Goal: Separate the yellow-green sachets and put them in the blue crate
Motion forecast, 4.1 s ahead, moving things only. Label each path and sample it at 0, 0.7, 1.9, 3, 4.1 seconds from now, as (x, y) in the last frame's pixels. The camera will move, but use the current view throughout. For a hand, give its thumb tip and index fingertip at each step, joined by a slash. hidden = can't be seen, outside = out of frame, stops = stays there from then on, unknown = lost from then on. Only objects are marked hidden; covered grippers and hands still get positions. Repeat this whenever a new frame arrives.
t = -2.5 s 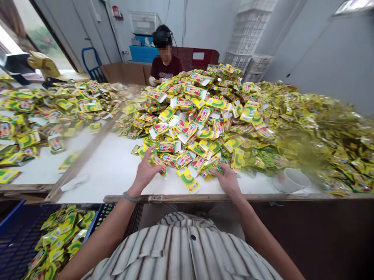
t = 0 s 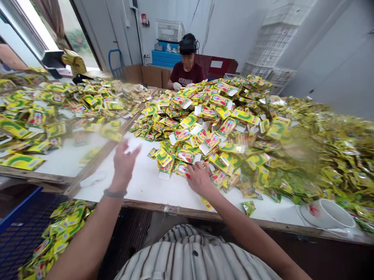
yellow-green carton: (166, 166) (163, 176) (193, 189) (204, 198) (205, 201)
small green sachet: hidden hidden hidden (262, 207) (244, 201)
right hand: (189, 176)/(186, 169) (180, 157)/(177, 155) (251, 182)/(246, 177) (226, 185)/(224, 182) (243, 199)/(244, 200)

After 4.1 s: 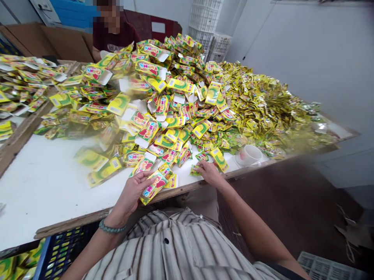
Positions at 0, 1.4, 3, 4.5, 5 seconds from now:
yellow-green carton: (219, 159) (219, 159) hidden (159, 174) (161, 180)
small green sachet: (196, 170) (155, 167) hidden hidden hidden
left hand: (159, 178)/(155, 172) (148, 178)/(148, 173) unknown
right hand: (195, 168)/(197, 168) (161, 168)/(162, 164) unknown

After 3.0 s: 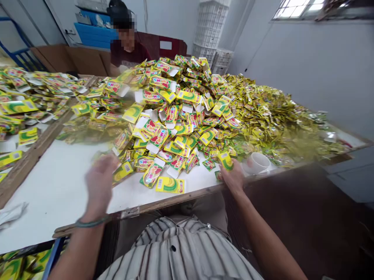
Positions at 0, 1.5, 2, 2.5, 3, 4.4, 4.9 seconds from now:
yellow-green carton: hidden (170, 179) (171, 185) (170, 187) (167, 187) (164, 188) hidden
small green sachet: (209, 164) (209, 164) (209, 164) (206, 173) (186, 173) hidden hidden

